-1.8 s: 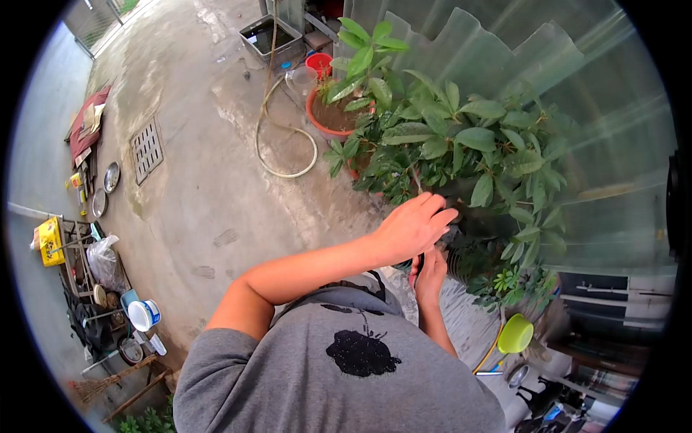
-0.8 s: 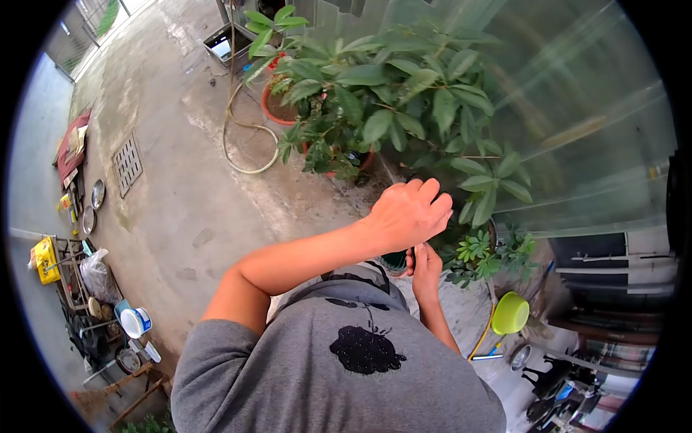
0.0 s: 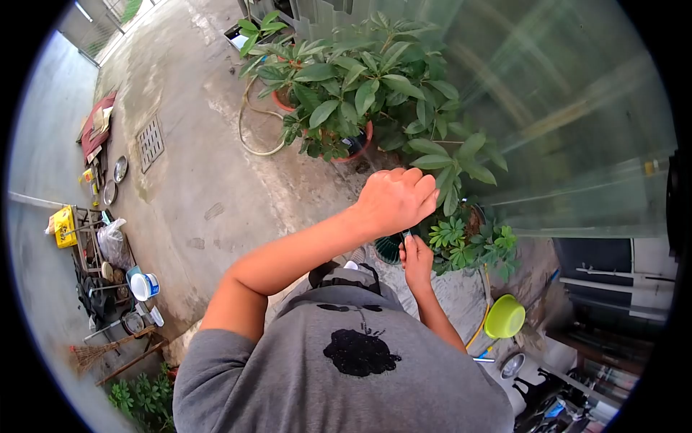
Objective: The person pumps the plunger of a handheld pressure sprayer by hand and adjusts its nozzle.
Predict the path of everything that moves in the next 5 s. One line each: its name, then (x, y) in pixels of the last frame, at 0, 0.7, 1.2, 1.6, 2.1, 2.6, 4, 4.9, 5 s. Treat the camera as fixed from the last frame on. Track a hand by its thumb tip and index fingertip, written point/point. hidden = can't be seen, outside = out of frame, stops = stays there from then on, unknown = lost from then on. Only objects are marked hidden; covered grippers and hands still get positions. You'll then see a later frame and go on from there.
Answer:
dark green handheld pressure sprayer: (394, 245) (384, 259) (358, 264) (356, 266) (362, 268) (364, 264) (381, 268) (401, 275) (409, 277)
left hand: (432, 193)/(418, 193) (427, 212)/(412, 213) (419, 215)/(400, 217) (394, 227)/(379, 226) (392, 229)/(378, 227) (399, 218)/(386, 218) (391, 232)/(377, 236) (410, 255)/(401, 256) (417, 264)/(408, 264)
right hand: (407, 236)/(401, 251) (402, 245)/(395, 261) (397, 243)/(386, 256) (387, 243)/(375, 257) (388, 244)/(379, 259) (388, 244)/(380, 259) (373, 260)/(372, 267) (392, 273)/(388, 280) (400, 276)/(394, 282)

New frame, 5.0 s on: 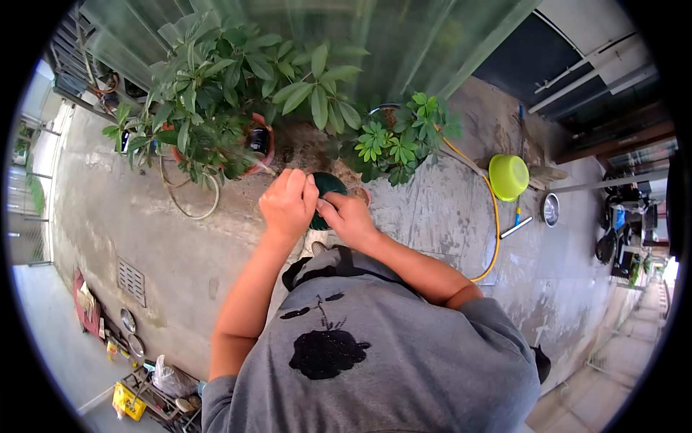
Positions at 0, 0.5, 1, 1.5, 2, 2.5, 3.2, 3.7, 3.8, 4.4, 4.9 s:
dark green handheld pressure sprayer: (323, 195) (410, 177) (435, 178) (432, 180) (481, 192) (531, 216) (543, 210) (540, 207) (539, 211) (536, 217) (536, 225)
left hand: (311, 176)/(304, 183) (405, 145)/(398, 155) (426, 155)/(418, 160) (425, 166)/(418, 170) (488, 164)/(483, 167) (536, 190)/(531, 193) (558, 191)/(554, 190) (557, 183)/(554, 183) (558, 184)/(554, 185) (557, 188)/(551, 188) (558, 196)/(551, 195)
right hand: (318, 200)/(326, 210) (398, 188)/(401, 196) (423, 185)/(419, 195) (419, 191)/(417, 199) (465, 201)/(459, 209) (517, 222)/(515, 231) (532, 219)/(528, 227) (525, 213)/(524, 222) (525, 214)/(523, 223) (528, 216)/(525, 227) (530, 223)/(526, 235)

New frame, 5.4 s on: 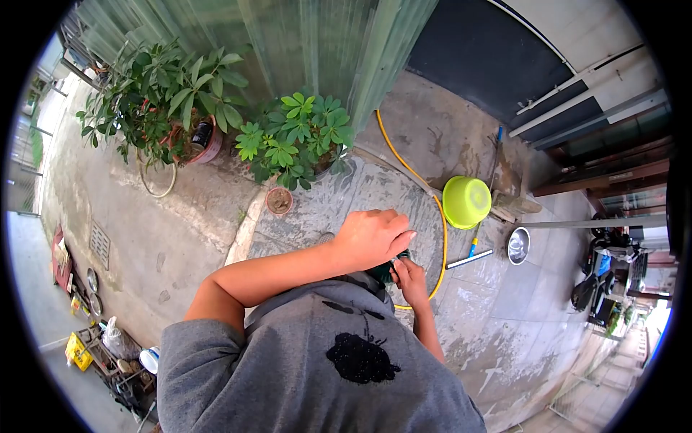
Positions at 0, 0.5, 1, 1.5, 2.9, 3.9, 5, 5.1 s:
dark green handheld pressure sprayer: (388, 266) (391, 271) (399, 276) (398, 276) (399, 274) (393, 263) (393, 267) (393, 270)
left hand: (410, 235)/(397, 231) (418, 243)/(404, 239) (430, 251)/(418, 246) (421, 252)/(409, 247) (425, 246)/(415, 242) (416, 228)/(408, 225) (419, 233)/(409, 230) (420, 236)/(410, 233)
right hand: (395, 261)/(394, 275) (400, 262)/(397, 275) (408, 270)/(403, 283) (405, 271)/(402, 285) (407, 266)/(402, 280) (402, 257)/(396, 272) stops

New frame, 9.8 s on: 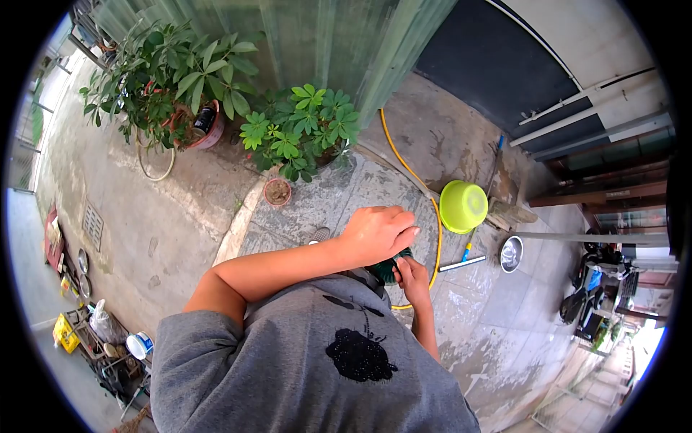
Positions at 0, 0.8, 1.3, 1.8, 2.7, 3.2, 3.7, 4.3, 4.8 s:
dark green handheld pressure sprayer: (388, 266) (389, 271) (402, 270) (403, 273) (412, 270) (405, 271) (414, 259) (433, 268) (420, 245)
left hand: (414, 231)/(403, 227) (419, 239)/(406, 236) (426, 241)/(416, 238) (427, 243)/(417, 239) (436, 245)/(425, 240) (427, 242)/(417, 237) (431, 240)/(421, 238) (444, 247)/(439, 244) (434, 225)/(425, 221)
right hand: (399, 259)/(395, 273) (401, 256)/(397, 269) (410, 262)/(405, 276) (410, 264)/(408, 278) (418, 265)/(413, 279) (413, 265)/(410, 281) (411, 262)/(409, 276) (422, 274)/(417, 279) (417, 253)/(413, 266)

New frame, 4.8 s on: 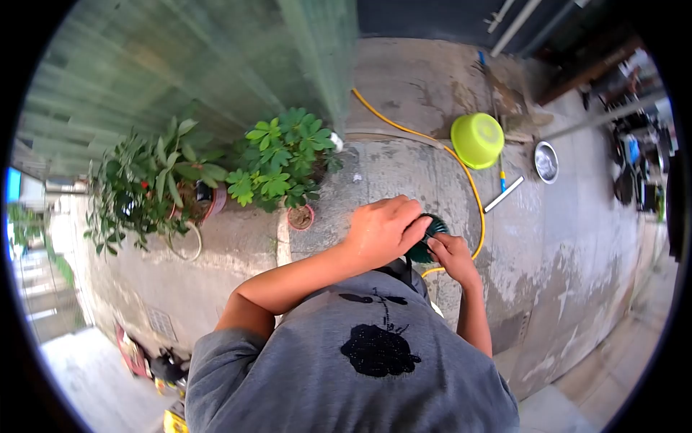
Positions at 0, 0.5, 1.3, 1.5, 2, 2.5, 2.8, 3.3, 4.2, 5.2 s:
dark green handheld pressure sprayer: (424, 237) (387, 205) (389, 119) (399, 101) (390, 90) (378, 97) (366, 98) (373, 105) (506, 149) (611, 240)
left hand: (421, 220)/(409, 221) (372, 189)/(359, 191) (365, 98)/(358, 103) (375, 80)/(370, 86) (366, 65)/(360, 71) (353, 71)/(346, 75) (338, 74)/(332, 78) (344, 79)/(338, 82) (511, 114)/(504, 112) (631, 244)/(629, 238)
right hand: (430, 239)/(433, 252) (397, 214)/(406, 227) (400, 137)/(413, 146) (408, 118)/(422, 126) (401, 110)/(414, 119) (389, 116)/(403, 127) (378, 117)/(393, 126) (384, 124)/(399, 134) (494, 163)/(492, 178) (600, 248)/(592, 250)

